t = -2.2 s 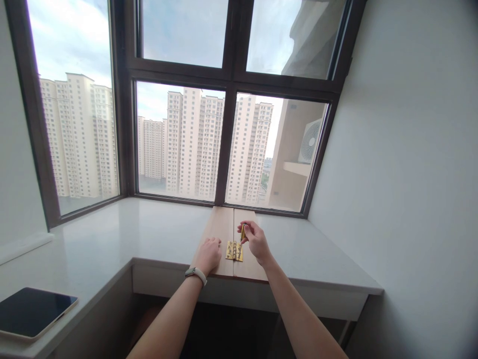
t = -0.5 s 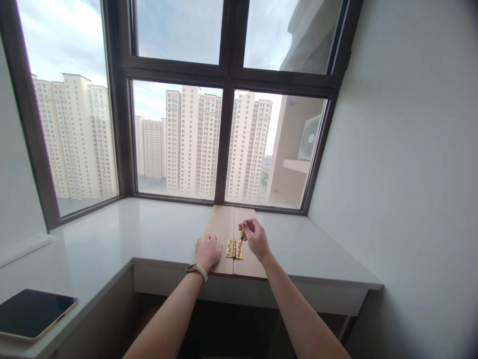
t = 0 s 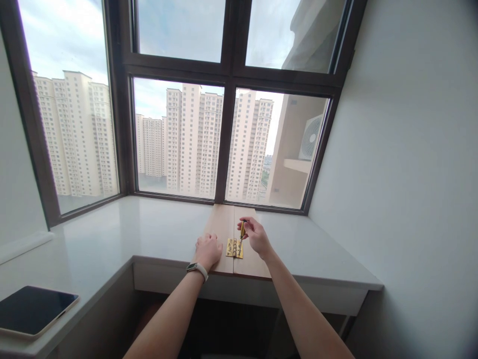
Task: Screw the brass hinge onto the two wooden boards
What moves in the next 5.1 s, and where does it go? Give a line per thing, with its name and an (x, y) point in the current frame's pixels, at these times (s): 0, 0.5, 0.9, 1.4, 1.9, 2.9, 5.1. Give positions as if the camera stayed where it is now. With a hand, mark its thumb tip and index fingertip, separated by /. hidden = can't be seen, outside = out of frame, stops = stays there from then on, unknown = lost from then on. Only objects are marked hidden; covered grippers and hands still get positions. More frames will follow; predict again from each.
yellow and black screwdriver: (242, 237) (241, 237) (240, 237) (240, 238) (248, 230) (287, 250) hidden
two wooden boards joined by a brass hinge: (234, 238) (234, 238) (234, 238) (234, 238) (234, 238) (234, 238) (239, 221)
left hand: (221, 244)/(217, 240) (221, 244)/(217, 240) (221, 244)/(217, 240) (221, 243)/(217, 240) (221, 244)/(216, 240) (200, 247)/(192, 241) (217, 217)/(211, 220)
right hand: (244, 222)/(240, 221) (241, 224)/(239, 222) (240, 224)/(241, 225) (240, 225)/(239, 224) (255, 213)/(256, 212) (288, 253)/(293, 260) (260, 225)/(264, 226)

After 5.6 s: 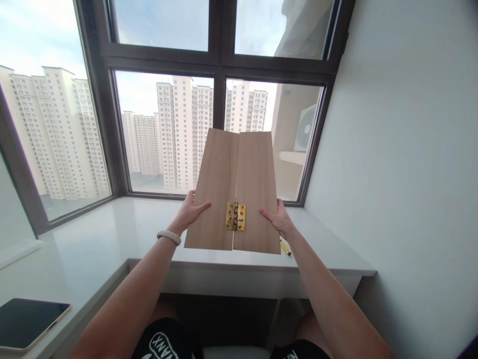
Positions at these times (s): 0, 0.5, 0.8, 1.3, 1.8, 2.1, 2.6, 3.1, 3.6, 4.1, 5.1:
two wooden boards joined by a brass hinge: (236, 189) (241, 168) (242, 166) (246, 158) (245, 160) (245, 150) (245, 147) (245, 149) (247, 152) (247, 151) (245, 149)
left hand: (211, 202)/(203, 194) (211, 204)/(200, 192) (211, 202)/(202, 194) (224, 211)/(217, 211) (212, 206)/(201, 200) (208, 203)/(198, 191) (207, 201)/(196, 190) (221, 208)/(212, 207) (211, 204)/(200, 194) (208, 206)/(199, 192) (216, 207)/(204, 205)
right hand: (262, 210)/(271, 201) (265, 211)/(271, 202) (264, 210)/(274, 201) (252, 211)/(261, 212) (265, 210)/(275, 202) (269, 209)/(277, 198) (269, 207)/(279, 196) (254, 209)/(264, 208) (270, 210)/(281, 200) (273, 213)/(280, 201) (262, 209)/(274, 205)

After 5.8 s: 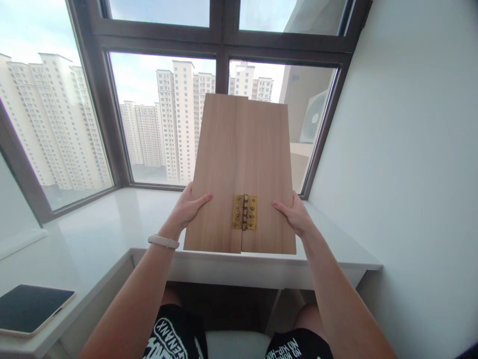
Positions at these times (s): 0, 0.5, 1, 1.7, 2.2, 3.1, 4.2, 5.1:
yellow and black screwdriver: (290, 242) (290, 242) (290, 242) (290, 242) (290, 242) (282, 232) (277, 240) (342, 247)
two wooden boards joined by a brass hinge: (244, 174) (238, 218) (237, 229) (236, 232) (237, 232) (237, 232) (242, 228) (295, 232)
left hand: (212, 194)/(205, 183) (215, 218)/(210, 214) (216, 228)/(211, 227) (215, 225)/(206, 220) (212, 229)/(209, 225) (203, 229)/(196, 224) (213, 245)/(206, 237) (278, 246)/(266, 237)
right hand: (275, 203)/(281, 191) (263, 223)/(266, 220) (261, 234)/(263, 235) (260, 232)/(266, 231) (261, 232)/(269, 235) (279, 235)/(286, 234) (281, 244)/(280, 248) (345, 249)/(347, 255)

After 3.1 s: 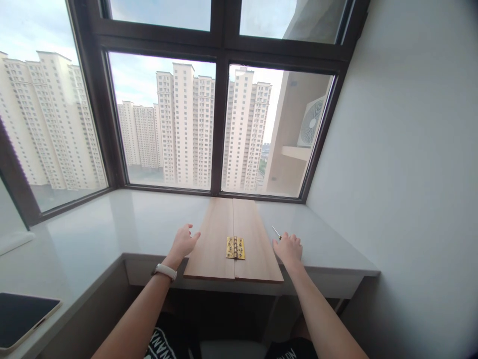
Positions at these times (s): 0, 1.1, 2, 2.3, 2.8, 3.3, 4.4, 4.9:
yellow and black screwdriver: (281, 237) (278, 246) (341, 253) (354, 255) (352, 256) (349, 257) (344, 255) (348, 260)
two wooden boards joined by a brass hinge: (235, 236) (239, 232) (293, 236) (306, 239) stops
left hand: (199, 232)/(192, 227) (209, 249)/(203, 241) (276, 251)/(264, 241) (290, 254)/(278, 244) (292, 260)/(283, 248) (293, 267)/(284, 253) (292, 265)/(280, 250) unknown
right hand: (276, 240)/(284, 238) (279, 249)/(278, 253) (343, 254)/(345, 260) (357, 256)/(359, 263) (356, 258)/(358, 264) (349, 261)/(353, 265) (347, 257)/(355, 261) (353, 259)/(352, 258)

